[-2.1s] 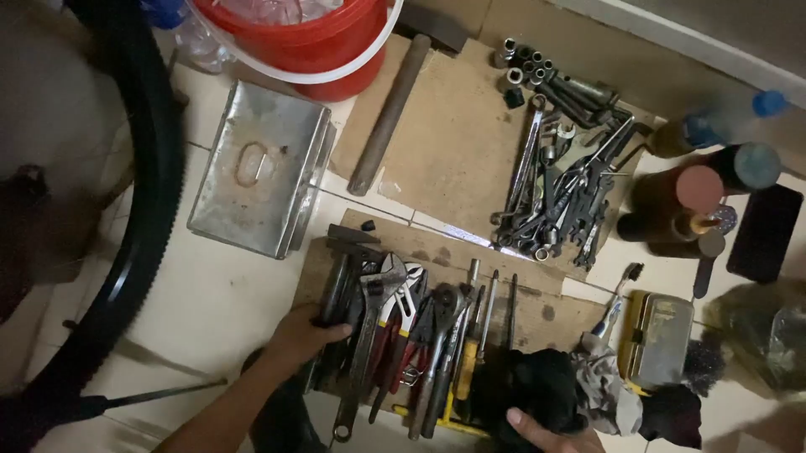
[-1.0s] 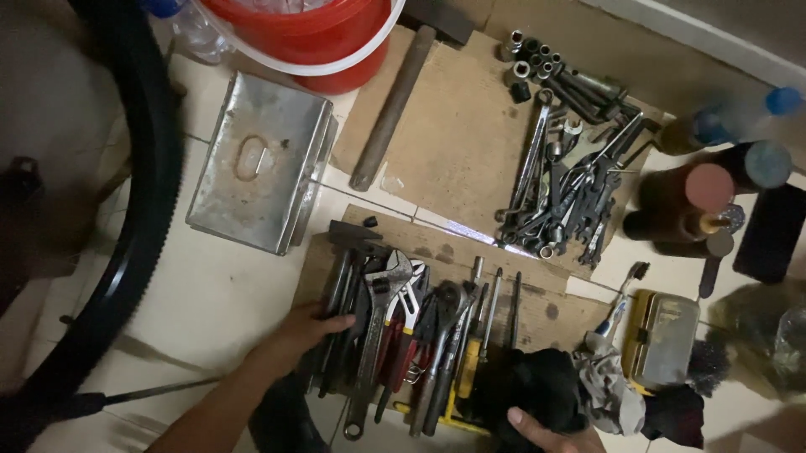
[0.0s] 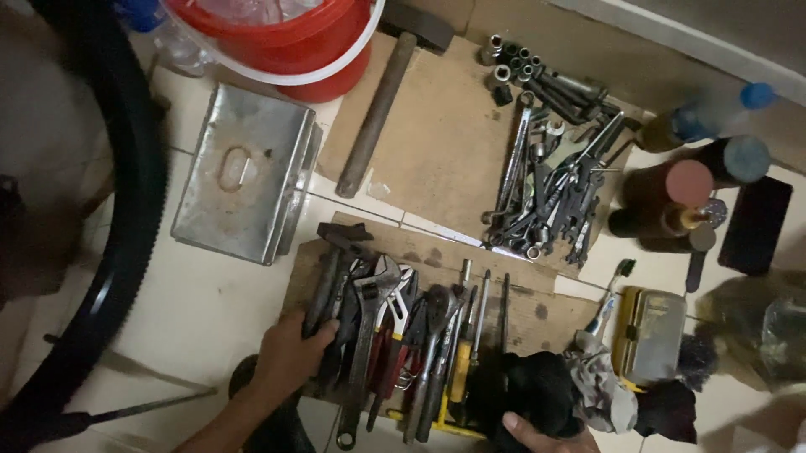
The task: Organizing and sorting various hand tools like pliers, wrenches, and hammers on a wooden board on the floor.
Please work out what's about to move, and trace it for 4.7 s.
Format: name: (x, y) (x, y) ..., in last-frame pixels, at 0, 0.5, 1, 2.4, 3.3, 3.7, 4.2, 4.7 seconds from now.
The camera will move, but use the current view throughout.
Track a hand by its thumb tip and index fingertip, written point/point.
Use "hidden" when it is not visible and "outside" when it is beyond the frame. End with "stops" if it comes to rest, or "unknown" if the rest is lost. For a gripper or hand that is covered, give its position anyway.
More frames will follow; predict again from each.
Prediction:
small hammer with metal handle: (325, 284) (404, 128) (423, 119) (411, 103) (392, 100) (392, 100) (398, 105) (389, 72)
thin dark pry bar: (336, 296) (410, 142) (428, 127) (424, 122) (391, 84) (380, 89) (365, 107) (356, 108)
left hand: (334, 321)/(317, 332) (408, 187)/(395, 191) (429, 148)/(422, 155) (390, 147)/(389, 126) (356, 188)/(337, 163) (348, 169)/(342, 157) (359, 163)/(346, 151) (343, 163)/(340, 148)

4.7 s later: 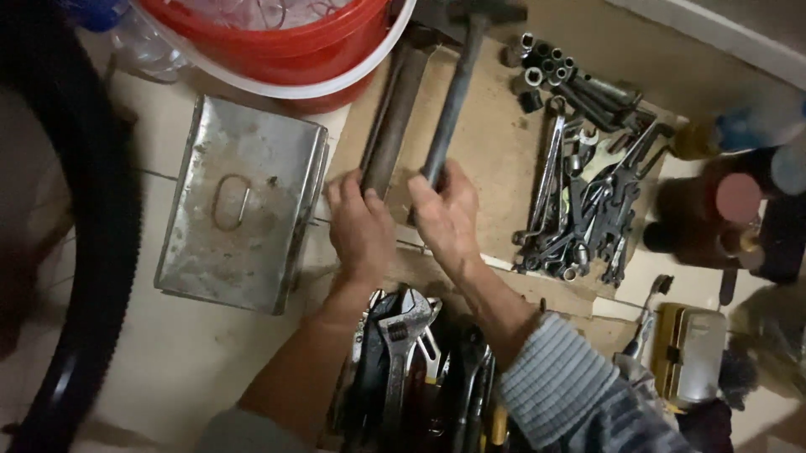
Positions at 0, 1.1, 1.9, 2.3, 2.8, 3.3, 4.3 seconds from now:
small hammer with metal handle: (453, 94) (357, 107) stops
thin dark pry bar: (375, 123) (365, 145) stops
red plastic bucket: (277, 35) (277, 35) outside outside outside (181, 3) (181, 3)
small black cap: hidden (370, 262) (370, 262) (370, 262) (370, 262) (370, 262) (349, 273)
left hand: (368, 193)/(362, 175) (313, 405)/(292, 385) (256, 335)/(217, 305) (261, 337)/(236, 309) (281, 343)/(252, 317) (285, 342)/(247, 308) (351, 390)/(339, 375)
right hand: (409, 177)/(418, 183) (388, 271)/(400, 254) outside (274, 13)/outside outside (345, 215)/(377, 162) (342, 294)/(342, 261)

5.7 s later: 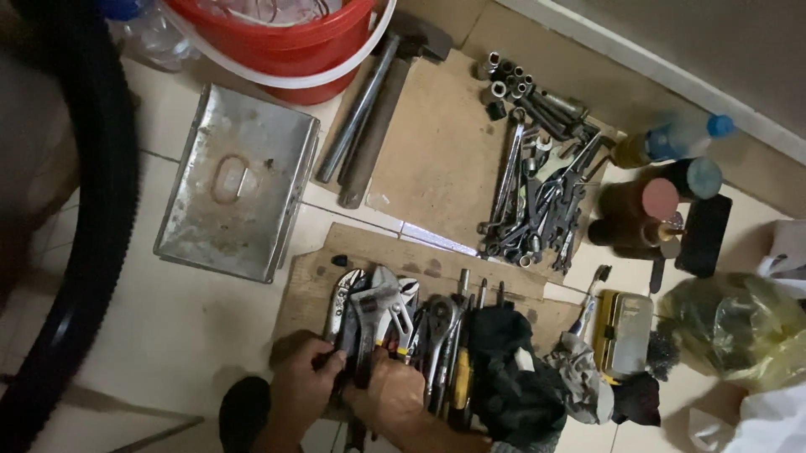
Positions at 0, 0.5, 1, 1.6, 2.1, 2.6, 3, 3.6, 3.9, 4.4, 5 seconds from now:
large adjustable wrench: (366, 346) (387, 324) (435, 183) (409, 140) (414, 139) (410, 146) stops
dark steel pliers: (349, 333) (349, 333) (349, 333) (349, 333) (349, 333) (349, 333) (359, 332) (359, 335) (376, 317) (407, 152) (399, 185)
left hand: (341, 354)/(333, 352) (328, 355)/(317, 348) (328, 365)/(315, 351) (325, 368)/(310, 359) (331, 353)/(318, 360) (346, 353)/(331, 368) (345, 360)/(335, 369) (349, 345)/(360, 340) (352, 362)/(354, 333) (353, 371)/(351, 365) (355, 365)/(357, 349)
right hand: (350, 385)/(373, 370) (390, 366)/(396, 338) (432, 199)/(422, 190) (397, 165)/(400, 152) (394, 165)/(408, 148) (368, 330)/(371, 330) (356, 367)/(361, 355) (346, 336)/(370, 330) (371, 322)/(381, 302) (390, 166)/(418, 158) (388, 193)/(398, 188)

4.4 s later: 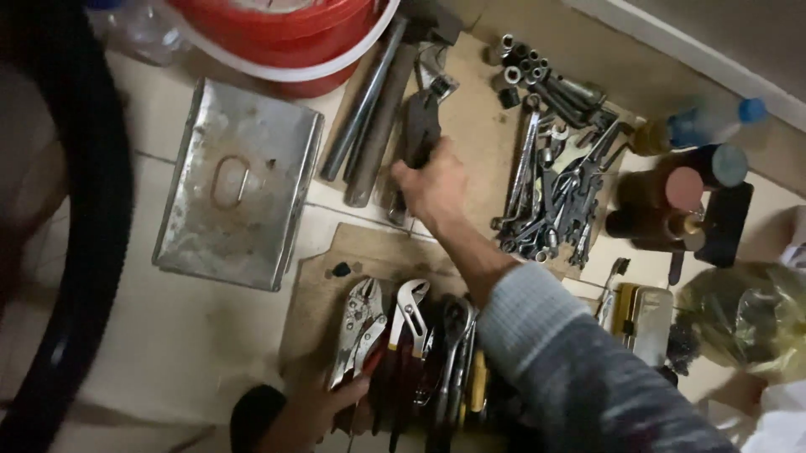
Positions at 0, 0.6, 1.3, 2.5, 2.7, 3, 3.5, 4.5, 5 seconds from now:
dark steel pliers: (416, 148) (404, 184) stops
silver locking pliers: (358, 333) (360, 330) (409, 209) (404, 147) stops
groove-joint pliers with black and yellow grips: (405, 342) (405, 342) (405, 342) (412, 350) (411, 348) (419, 348) (459, 218) (458, 133) (451, 143)
bunch of red-handled pliers: hidden hidden hidden (418, 372) (417, 369) (416, 362) (413, 352) (405, 355) (405, 355)
left hand: (366, 383)/(364, 376) (369, 378)/(370, 359) (394, 355)/(383, 346) (419, 397)/(380, 352) (413, 408)/(382, 349) (422, 403)/(409, 350) (417, 378)/(400, 343) (380, 387)/(365, 367) (382, 383)/(369, 368)
right hand: (399, 165)/(428, 155) (400, 196)/(408, 189) (396, 221)/(395, 234) (420, 394)/(419, 377) (411, 391)/(411, 397) (407, 380)/(401, 367) (455, 247)/(442, 236) (436, 164)/(456, 163) (429, 171)/(443, 177)

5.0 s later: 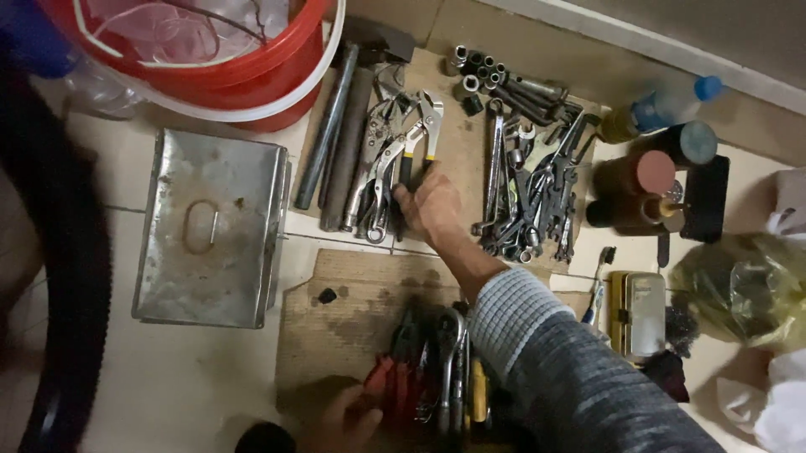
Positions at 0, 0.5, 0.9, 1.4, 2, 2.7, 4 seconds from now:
bunch of red-handled pliers: (397, 375) (397, 375) (413, 371) (411, 379) (417, 372) (426, 371) (412, 381)
ratchet wrench: (447, 375) (447, 375) (459, 390) (455, 387) (455, 388) (457, 385) (460, 382)
breaker bar with dark grip: (460, 381) (460, 381) (479, 396) (472, 394) (473, 393) (475, 391) (482, 410)
left hand: (378, 405)/(366, 390) (408, 411)/(373, 384) (416, 412)/(375, 380) (402, 406)/(386, 407) (425, 388)/(406, 381) (433, 400)/(408, 386) (417, 413)/(414, 401)
right hand: (401, 185)/(416, 189) (472, 308)/(469, 322) (449, 420)/(450, 413) (438, 408)/(477, 369) (446, 404)/(473, 379) (441, 393)/(473, 381) (460, 392)/(458, 395)

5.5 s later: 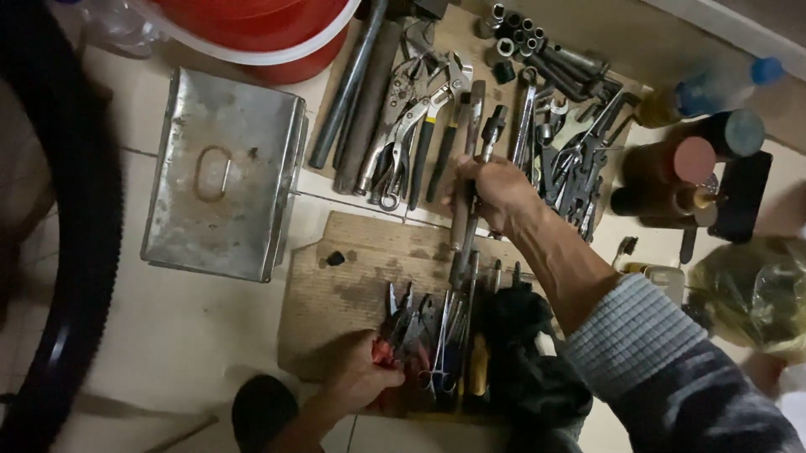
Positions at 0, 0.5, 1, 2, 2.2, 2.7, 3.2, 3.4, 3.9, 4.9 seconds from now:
ratchet wrench: (467, 161) (478, 139) (473, 138) (462, 145) (469, 151) (467, 132) stops
breaker bar with dark grip: (476, 195) (485, 168) (481, 155) (483, 168) (493, 172) (472, 163) (497, 155) (498, 145) (471, 139) (478, 152)
left hand: (402, 378)/(391, 358) (401, 377)/(385, 359) (403, 377)/(390, 360) (401, 375)/(386, 360) (400, 377)/(383, 363) (400, 377)/(378, 358) (399, 379)/(374, 357) (401, 374)/(377, 348) (403, 374)/(382, 350) (399, 378)/(384, 360)
right hand: (464, 155)/(451, 162) (469, 137)/(468, 147) (476, 121)/(469, 125) (461, 137)/(457, 151) (464, 148)/(482, 158) (472, 163)/(469, 164) (483, 115)/(476, 122) (493, 100)/(482, 112) (463, 120)/(482, 100) (481, 158)/(486, 158)

